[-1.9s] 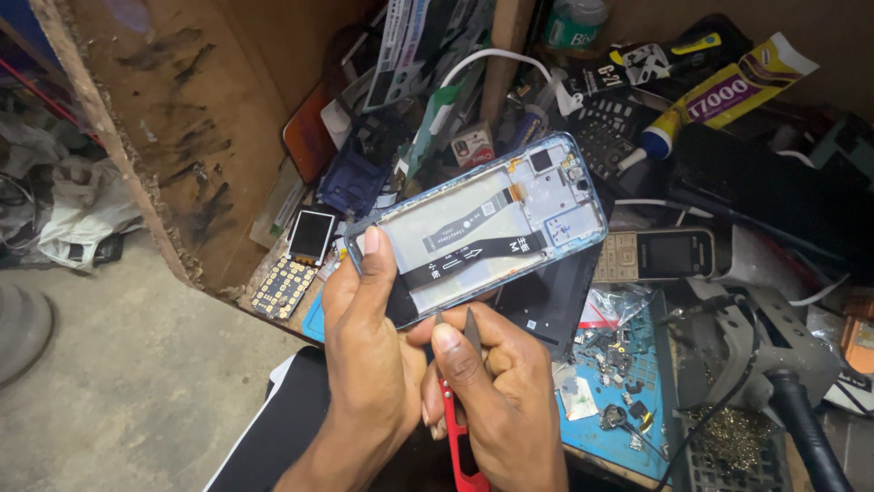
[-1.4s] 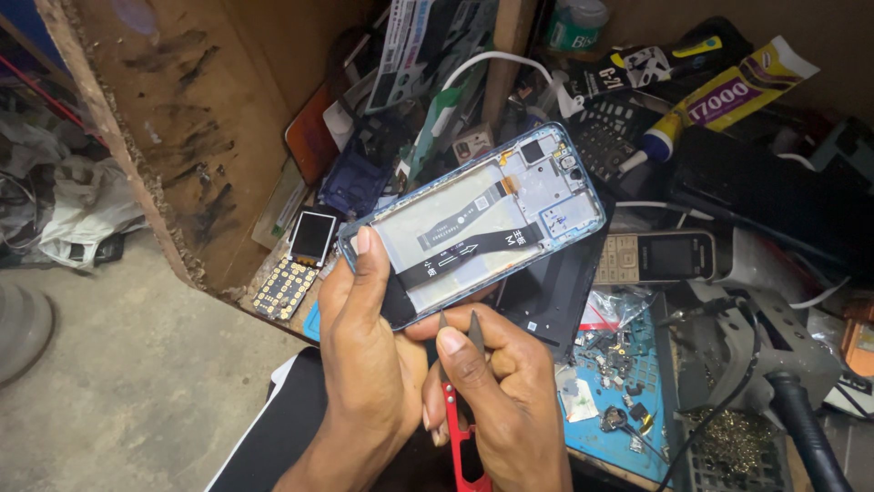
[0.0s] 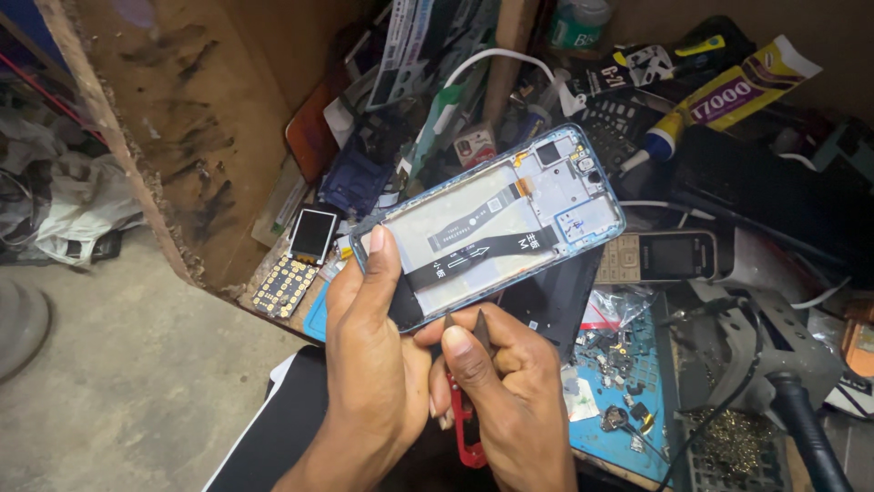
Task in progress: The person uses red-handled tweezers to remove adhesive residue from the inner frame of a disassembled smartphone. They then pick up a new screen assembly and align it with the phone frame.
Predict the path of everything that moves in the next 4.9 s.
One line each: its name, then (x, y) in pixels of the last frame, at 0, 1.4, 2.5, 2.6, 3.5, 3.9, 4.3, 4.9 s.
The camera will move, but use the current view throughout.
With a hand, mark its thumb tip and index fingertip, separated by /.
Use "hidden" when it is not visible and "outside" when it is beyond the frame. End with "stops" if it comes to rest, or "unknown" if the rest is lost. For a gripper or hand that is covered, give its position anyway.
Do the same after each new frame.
blue smartphone frame with screen: (486, 227) (491, 235) (501, 230) (494, 231) (491, 231) (513, 243) (521, 249) (529, 246)
red-handled tweezer snips: (463, 396) (505, 363) (528, 360) (522, 363) (617, 380) (575, 386) (580, 392) (568, 388)
left hand: (366, 234)/(431, 235) (383, 244)/(445, 242) (434, 270)/(459, 232) (417, 261)/(447, 225) (385, 241)/(445, 218) (404, 248)/(462, 231) (413, 255)/(470, 241) (432, 254)/(483, 241)
right hand: (454, 329)/(424, 340) (461, 329)/(433, 339) (477, 324)/(478, 326) (463, 332)/(461, 341) (584, 309)/(586, 301) (581, 312)/(548, 303) (582, 317)/(549, 308) (593, 308)/(556, 308)

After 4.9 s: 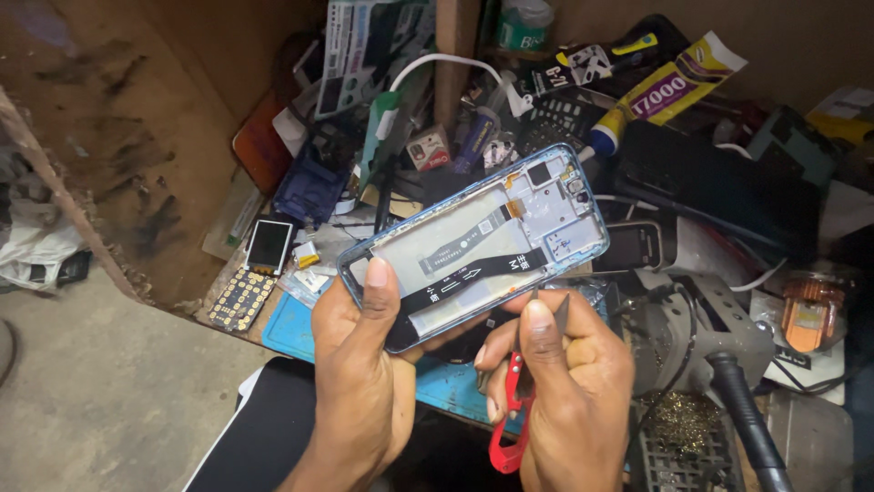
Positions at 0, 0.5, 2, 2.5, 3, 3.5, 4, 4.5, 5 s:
blue smartphone frame with screen: (472, 247) (443, 236) (474, 308) (499, 312) (498, 307) (494, 304) stops
red-handled tweezer snips: (520, 387) (512, 385) (497, 394) (491, 391) (487, 390) (490, 388) (499, 381) (491, 376) (483, 383)
left hand: (373, 260)/(431, 244) (364, 253)/(401, 231) (426, 281)/(448, 261) (435, 289)/(458, 266) (430, 296)/(454, 268) (428, 300)/(450, 268) (439, 299)/(459, 268) (443, 288)/(479, 261) (447, 296)/(481, 270)
right hand: (541, 306)/(509, 308) (529, 299)/(496, 287) (494, 322)/(493, 309) (500, 322)/(492, 308) (502, 319)/(495, 305) (505, 314)/(500, 301) (499, 311)/(540, 282) (492, 306)/(494, 302) (487, 310)/(473, 311)

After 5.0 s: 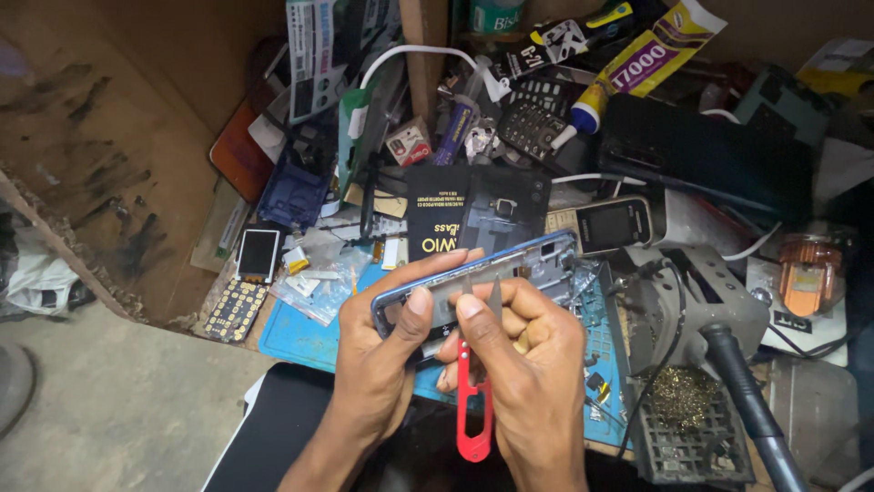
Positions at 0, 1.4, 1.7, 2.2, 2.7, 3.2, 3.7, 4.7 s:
blue smartphone frame with screen: (474, 290) (458, 298) stops
left hand: (422, 293)/(459, 262) (418, 291)/(433, 266) (423, 291)/(435, 266) (419, 288)/(433, 269) (416, 289)/(431, 272) (412, 286)/(427, 270) (415, 283)/(430, 270) (419, 289)/(433, 274)
right hand: (468, 302)/(456, 304) (454, 311)/(435, 313) (460, 307)/(443, 309) (457, 305)/(440, 313) (468, 298)/(451, 309) (451, 304)/(432, 314) (464, 298)/(444, 312) (471, 299)/(448, 303)

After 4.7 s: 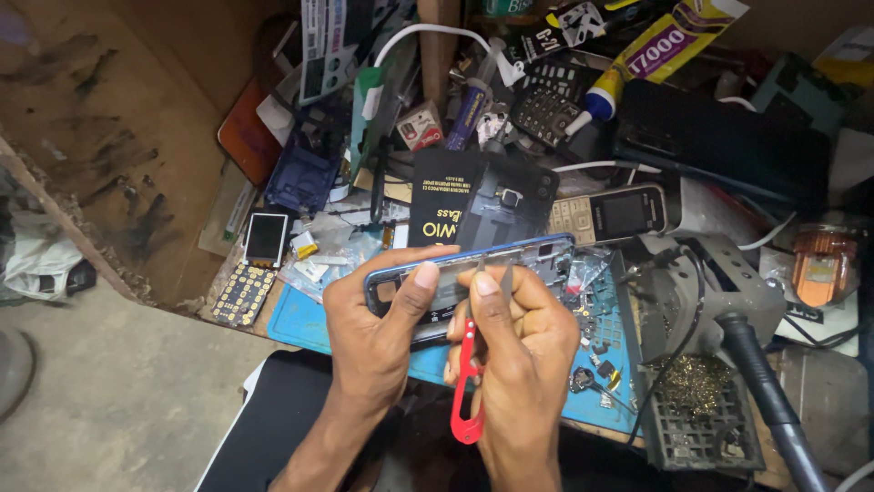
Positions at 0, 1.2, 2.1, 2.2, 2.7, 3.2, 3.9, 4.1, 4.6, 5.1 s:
blue smartphone frame with screen: (468, 283) (469, 284) (464, 283) (457, 281) (439, 266) (439, 261) (439, 268) (435, 259) (459, 260) (438, 301)
red-handled tweezer snips: (472, 357) (480, 360) (484, 353) (496, 351) (447, 379) (413, 392) (444, 376) (537, 354) (522, 360) (513, 363)
left hand: (432, 269)/(446, 255) (435, 270)/(445, 256) (425, 266)/(444, 255) (393, 254)/(435, 245) (307, 240)/(400, 223) (313, 238)/(407, 225) (304, 242)/(402, 225) (302, 237)/(386, 218) (385, 273)/(402, 228) (440, 308)/(403, 234)
right hand: (485, 279)/(461, 284) (497, 278)/(475, 287) (522, 274)/(495, 279) (531, 274)/(503, 276) (426, 313)/(419, 299) (373, 338)/(374, 333) (429, 297)/(427, 294) (536, 268)/(525, 265) (505, 282)/(513, 262) (498, 285)/(498, 259)

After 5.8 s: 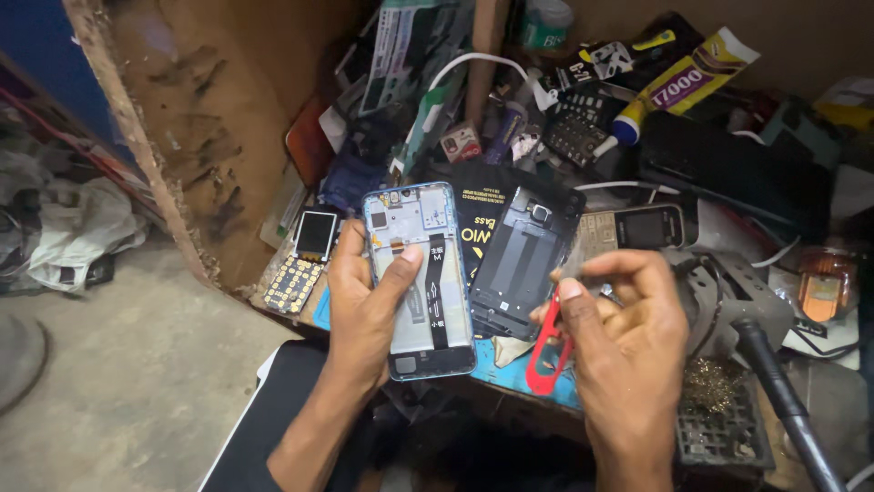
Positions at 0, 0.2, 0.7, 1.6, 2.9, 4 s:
blue smartphone frame with screen: (419, 280) (416, 277) (416, 282) (429, 296) (423, 298) (404, 317)
red-handled tweezer snips: (556, 328) (574, 281) (551, 177) (528, 143) stops
black phone back cover: (522, 260) (522, 260) (522, 260) (522, 260) (565, 308) (462, 289)
left hand: (418, 248)/(403, 228) (413, 245)/(401, 225) (412, 247)/(413, 220) (428, 263)/(427, 238) (423, 266)/(418, 238) (426, 276)/(422, 304)
right hand: (566, 275)/(593, 251) (587, 267)/(601, 229) (569, 158)/(571, 118) (556, 263)/(579, 242) (581, 334)/(600, 341) (423, 355)/(454, 272)

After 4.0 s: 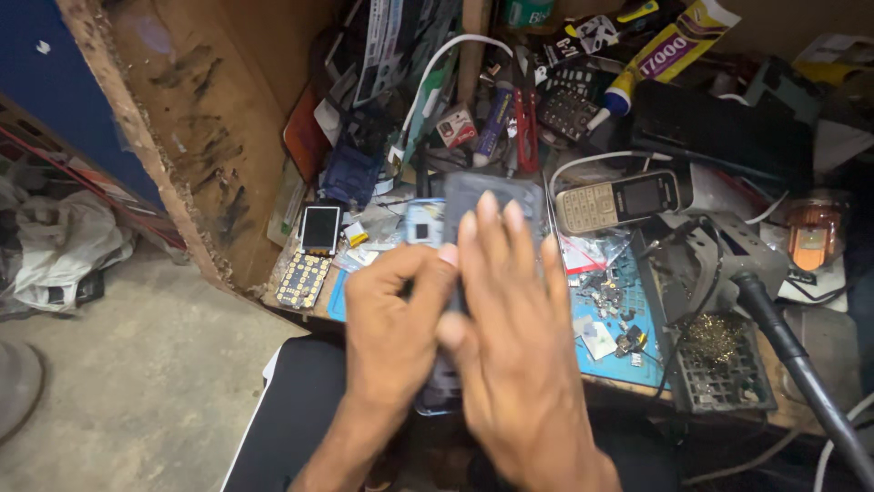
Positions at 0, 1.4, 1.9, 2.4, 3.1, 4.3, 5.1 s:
blue smartphone frame with screen: (434, 294) (475, 402) (477, 389) (476, 391) (485, 378) (443, 391) (450, 387)
black phone back cover: (492, 260) (622, 371) (606, 365) (536, 376) (523, 379) (537, 385) (500, 392)
left hand: (453, 252)/(449, 280) (455, 356)/(454, 313) (468, 370)/(448, 299) (460, 338)/(447, 297) (516, 384)/(440, 276) (401, 396)/(487, 318) (411, 379)/(486, 313)
right hand: (462, 325)/(484, 244) (641, 409)/(650, 386) (620, 407)/(643, 373) (514, 431)/(509, 406) (481, 452)/(502, 401) (533, 431)/(513, 400) (489, 445)/(474, 416)

